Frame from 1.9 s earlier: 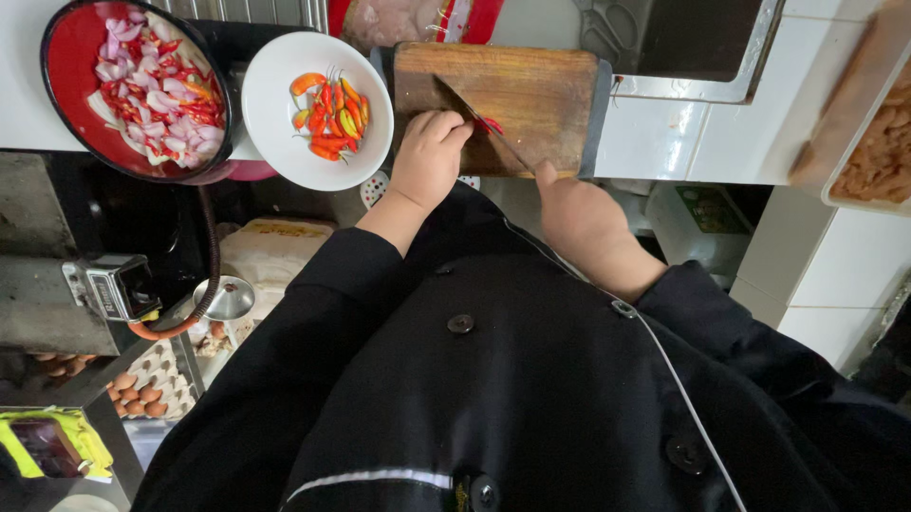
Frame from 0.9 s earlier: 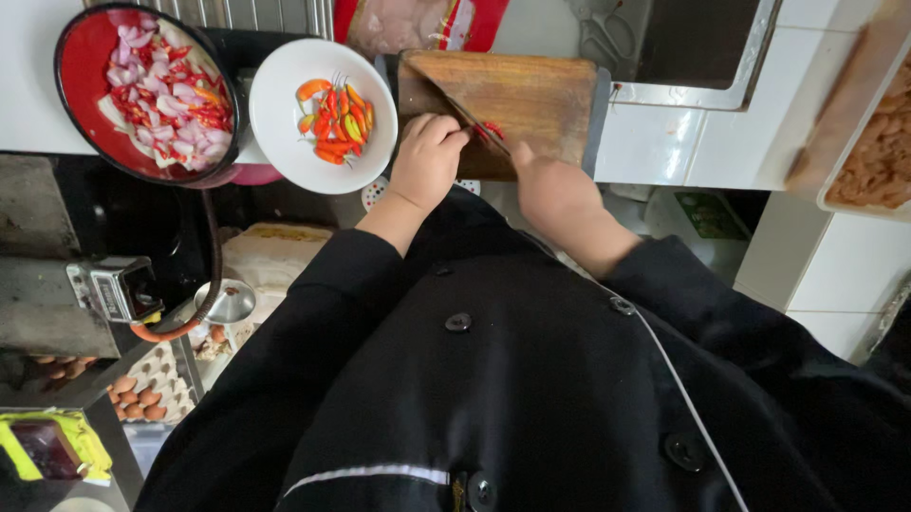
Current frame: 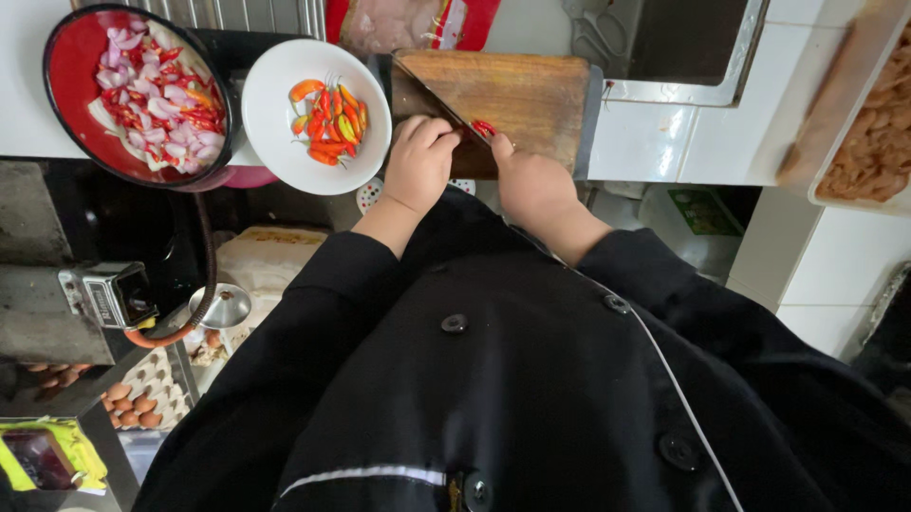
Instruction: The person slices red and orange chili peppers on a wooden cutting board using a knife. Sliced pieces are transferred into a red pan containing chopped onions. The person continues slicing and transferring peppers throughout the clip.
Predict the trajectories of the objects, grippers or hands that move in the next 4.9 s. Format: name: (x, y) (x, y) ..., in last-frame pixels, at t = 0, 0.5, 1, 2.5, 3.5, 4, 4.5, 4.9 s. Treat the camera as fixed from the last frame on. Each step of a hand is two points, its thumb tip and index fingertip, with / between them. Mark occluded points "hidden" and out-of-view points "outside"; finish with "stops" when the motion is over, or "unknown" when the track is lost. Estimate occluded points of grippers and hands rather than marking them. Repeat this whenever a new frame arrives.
kitchen knife: (455, 114) (452, 115) (450, 114) (479, 115) (500, 112) (522, 145) (514, 114) (490, 122)
left hand: (453, 145)/(458, 137) (446, 135)/(445, 125) (446, 134)/(444, 126) (449, 132)/(448, 122) (446, 141)/(453, 119) (535, 39)/outside (490, 164)/(501, 142) (344, 155)/(344, 133)
right hand: (514, 172)/(507, 145) (515, 174)/(509, 153) (510, 173)/(502, 147) (533, 171)/(531, 155) (528, 168)/(541, 165) (526, 170)/(538, 166) (529, 170)/(534, 175) (515, 182)/(521, 178)

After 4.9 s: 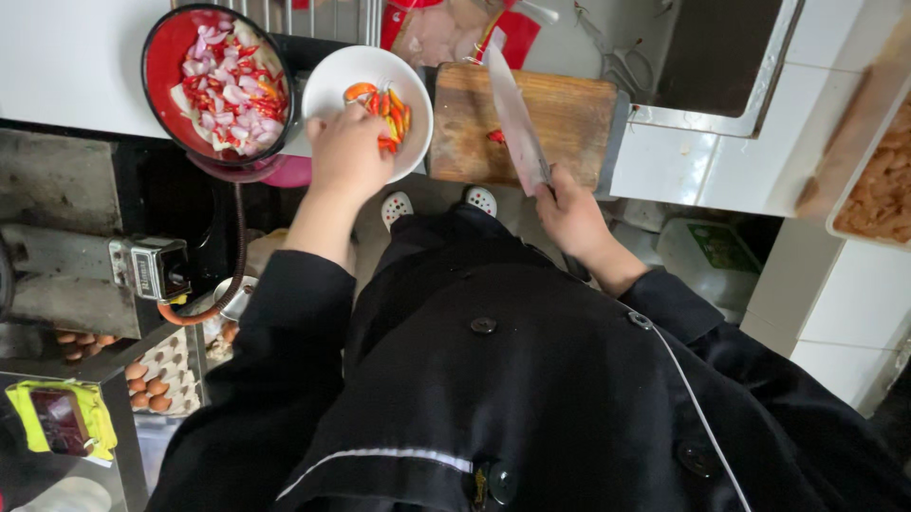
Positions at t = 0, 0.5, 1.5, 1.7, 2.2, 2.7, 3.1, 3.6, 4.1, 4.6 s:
kitchen knife: (520, 134) (481, 148) (518, 137) (515, 139) (500, 122) (503, 135) (495, 119) (492, 121) (497, 129) (495, 130)
orange-red chili pepper: hidden (406, 143) (511, 139) stops
left hand: (383, 153)/(385, 133) (418, 147)/(413, 138) (501, 151)/(502, 149) (501, 152)/(501, 149) (496, 153)/(501, 144) stops
right hand: (538, 190)/(545, 187) (514, 195)/(522, 187) (573, 198)/(571, 179) (569, 201)/(566, 179) (544, 174)/(542, 159) (559, 202)/(553, 169) (548, 176)/(542, 155) (539, 180)/(536, 156) (546, 188)/(544, 167) (546, 193)/(545, 166)

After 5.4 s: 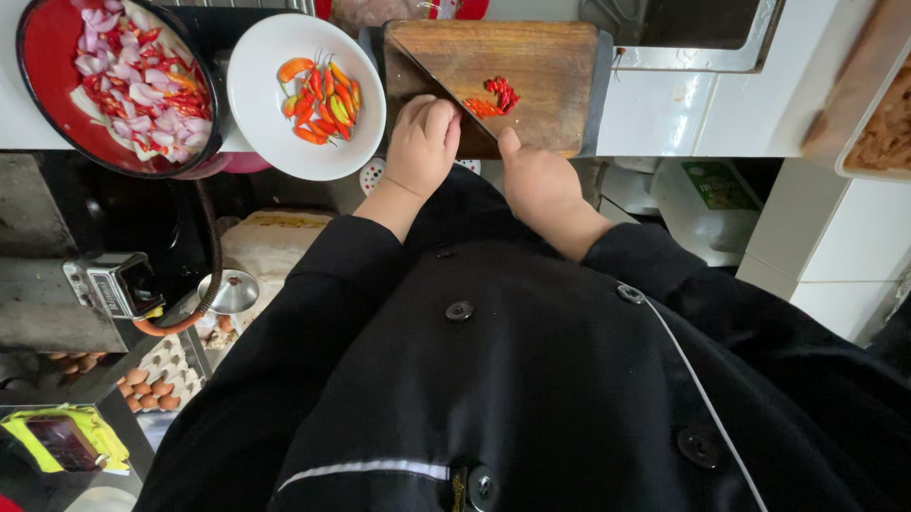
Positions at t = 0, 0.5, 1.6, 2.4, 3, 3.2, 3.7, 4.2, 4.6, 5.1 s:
kitchen knife: (455, 97) (496, 85) (468, 114) (486, 100) (472, 114) (473, 115) (455, 103) (463, 113) (451, 98) (437, 91)
small orange chili pepper: hidden hidden (331, 81) (455, 123) (461, 114) (463, 114) (462, 116) (462, 111) stops
left hand: (457, 119)/(452, 113) (455, 128)/(452, 107) (339, 90)/(326, 83) (454, 126)/(456, 115) (452, 126)/(455, 120) (451, 125)/(457, 118) (454, 125)/(458, 116) (449, 124)/(455, 116) (448, 125)/(452, 117) (445, 121)/(443, 114)
right hand: (516, 168)/(514, 144) (529, 144)/(542, 134) (511, 169)/(524, 162) (521, 153)/(532, 144) (542, 168)/(541, 151) (543, 172)/(543, 157) (516, 159)/(515, 138) (533, 173)/(524, 150) (519, 153)/(507, 122) (504, 148)/(494, 121)

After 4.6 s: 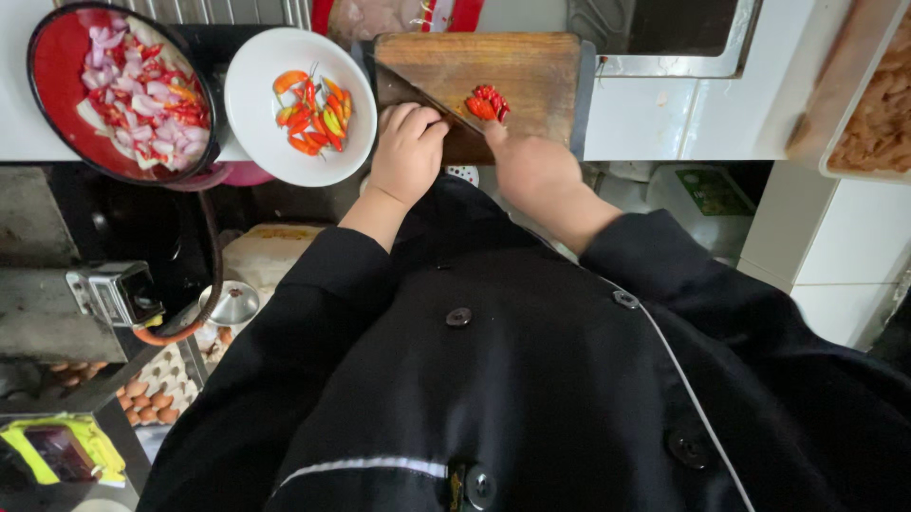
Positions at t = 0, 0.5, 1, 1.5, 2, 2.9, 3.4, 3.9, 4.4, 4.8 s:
kitchen knife: (444, 107) (431, 100) (429, 99) (426, 101) (538, 83) (460, 116) (469, 115) (476, 113) (468, 118) (449, 94)
plump orange chili pepper: (289, 81) (289, 81) (289, 81) (289, 81) (289, 81) (312, 98) (326, 110) (464, 124) stops
left hand: (442, 133)/(446, 125) (439, 129)/(437, 123) (439, 129)/(436, 126) (439, 134)/(437, 127) (409, 34)/outside (298, 115)/(299, 102) (329, 125)/(325, 104) (456, 135)/(461, 120) (451, 136)/(454, 130) (452, 138)/(455, 131)
right hand: (511, 159)/(499, 130) (497, 154)/(487, 129) (496, 153)/(490, 132) (488, 158)/(488, 144) (545, 148)/(559, 148) (497, 167)/(508, 159) (504, 167)/(515, 158) (519, 162)/(530, 148) (534, 185)/(527, 159) (505, 157)/(501, 126)

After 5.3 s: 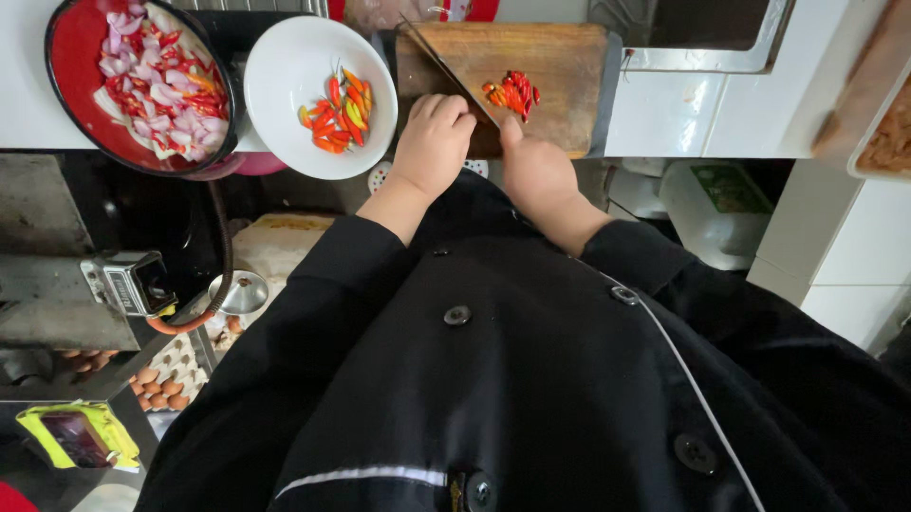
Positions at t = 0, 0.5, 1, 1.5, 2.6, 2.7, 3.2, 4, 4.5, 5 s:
kitchen knife: (461, 85) (469, 92) (469, 97) (468, 98) (466, 101) (464, 96) (461, 101) (447, 94) (444, 93) (468, 81)
left hand: (467, 125)/(466, 124) (465, 128)/(468, 120) (464, 124)/(465, 119) (462, 127)/(465, 123) (456, 121)/(452, 112) (458, 120)/(452, 114) (455, 125)/(452, 118) (452, 122)/(447, 120) (454, 124)/(447, 122) (453, 131)/(450, 109)
right hand: (514, 149)/(513, 130) (525, 161)/(522, 137) (529, 162)/(528, 145) (532, 163)/(527, 140) (531, 163)/(529, 141) (522, 158)/(521, 143) (527, 162)/(522, 138) (511, 158)/(506, 137) (507, 161)/(503, 132) (504, 136)/(513, 119)

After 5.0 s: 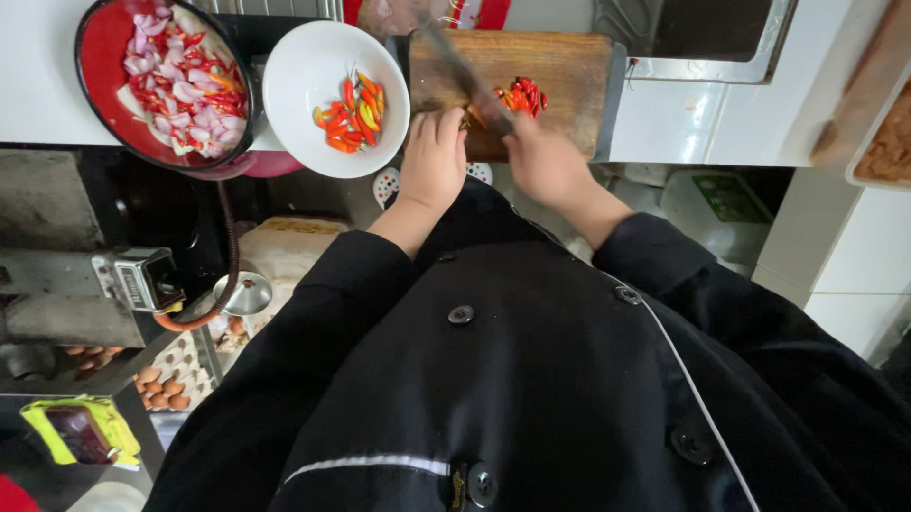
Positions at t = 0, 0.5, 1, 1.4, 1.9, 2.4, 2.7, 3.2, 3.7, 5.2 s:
kitchen knife: (475, 88) (551, 78) (478, 121) (466, 121) (494, 109) (482, 119) (482, 125) (463, 111) (458, 104) (474, 127)
yellow-green chili pepper: hidden hidden hidden (345, 99) (390, 97) (468, 126) (475, 127) (474, 125) (471, 124) (479, 125)
left hand: (460, 136)/(457, 114) (457, 75)/(450, 60) (364, 127)/(348, 127) (342, 110)/(339, 95) (383, 118)/(389, 102) (461, 142)/(468, 136) (459, 146)/(465, 140) (459, 141)/(463, 137) (461, 142)/(466, 133) (466, 134)/(466, 132)
right hand: (509, 141)/(518, 126) (562, 139)/(574, 133) (512, 176)/(526, 167) (503, 171)/(516, 164) (523, 164)/(536, 156) (532, 167)/(541, 158) (552, 186)/(547, 167) (535, 172)/(521, 136) (528, 160)/(520, 138) (539, 188)/(538, 174)

